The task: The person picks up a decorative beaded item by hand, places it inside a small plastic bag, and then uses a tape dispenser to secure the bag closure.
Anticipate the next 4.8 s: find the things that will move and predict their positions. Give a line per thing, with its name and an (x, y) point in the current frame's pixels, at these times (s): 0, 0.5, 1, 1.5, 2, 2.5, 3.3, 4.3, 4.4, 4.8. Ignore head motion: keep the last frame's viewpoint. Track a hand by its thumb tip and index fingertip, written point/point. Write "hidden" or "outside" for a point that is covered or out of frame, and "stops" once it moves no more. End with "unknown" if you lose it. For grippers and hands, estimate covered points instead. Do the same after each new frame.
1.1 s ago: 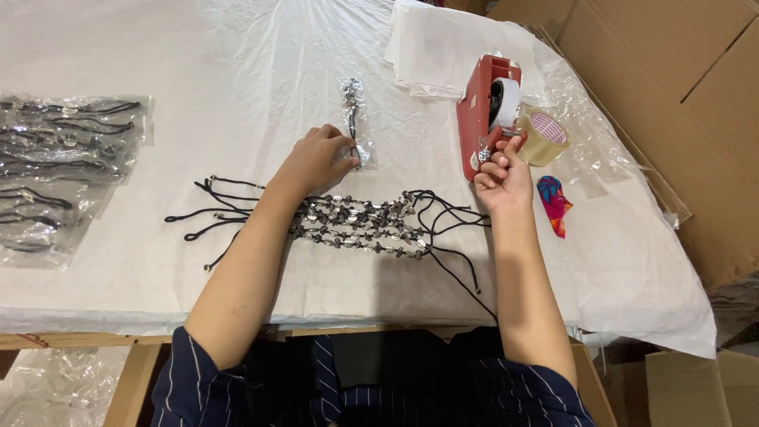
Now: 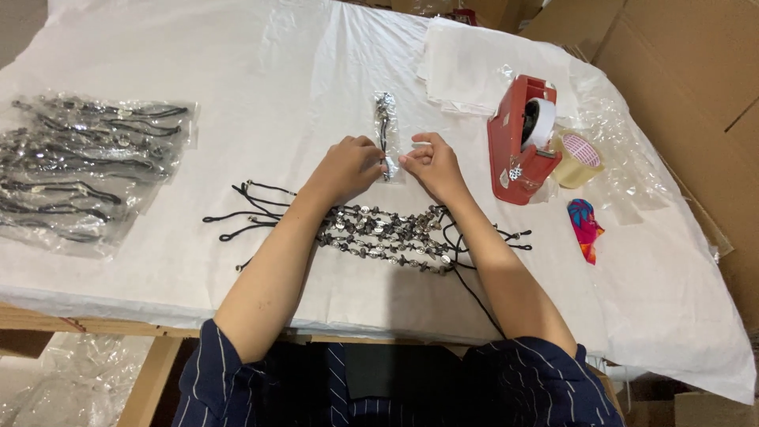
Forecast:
small clear plastic bag with beaded bracelet: (385, 136) (385, 143) (383, 143) (382, 143) (384, 143) (385, 145) (396, 153) stops
small piece of clear tape: (420, 145) (414, 149) (411, 146) (412, 145) (403, 151) (398, 158) hidden hidden hidden hidden
left hand: (385, 169)/(383, 159) (379, 168)/(382, 162) (378, 169)/(381, 162) (379, 169)/(381, 158) (377, 169)/(381, 161) (382, 170)/(388, 166) (385, 178)/(392, 172) (397, 155)/(395, 153) (395, 152)/(395, 151) (395, 152)/(398, 146)
right hand: (402, 162)/(413, 140) (400, 171)/(409, 146) (398, 172)/(406, 142) (398, 174)/(407, 142) (403, 176)/(399, 148) (403, 174)/(394, 152) (407, 176)/(402, 145) (418, 157)/(403, 132) (423, 156)/(404, 122) (407, 148)/(410, 150)

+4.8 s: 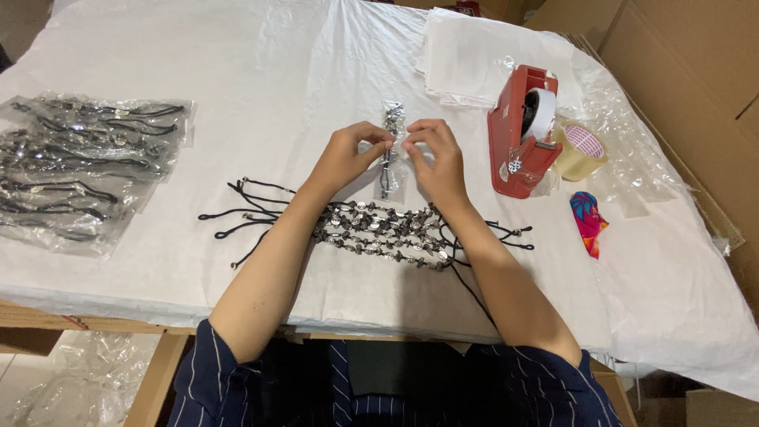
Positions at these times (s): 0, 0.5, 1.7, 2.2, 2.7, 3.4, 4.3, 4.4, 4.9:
left hand: (391, 147)/(393, 141) (381, 158)/(378, 161) (378, 155)/(376, 147) (389, 155)/(390, 137) (387, 161)/(377, 140) (387, 161)/(379, 143) (390, 166)/(379, 144) (390, 165)/(378, 144) (379, 156)/(374, 141)
right hand: (403, 142)/(405, 144) (396, 178)/(397, 138) (399, 159)/(415, 136) (400, 158)/(416, 134) (402, 147)/(399, 154) (397, 156)/(397, 161) (406, 167)/(398, 158) (412, 166)/(401, 146) (392, 167)/(383, 153)

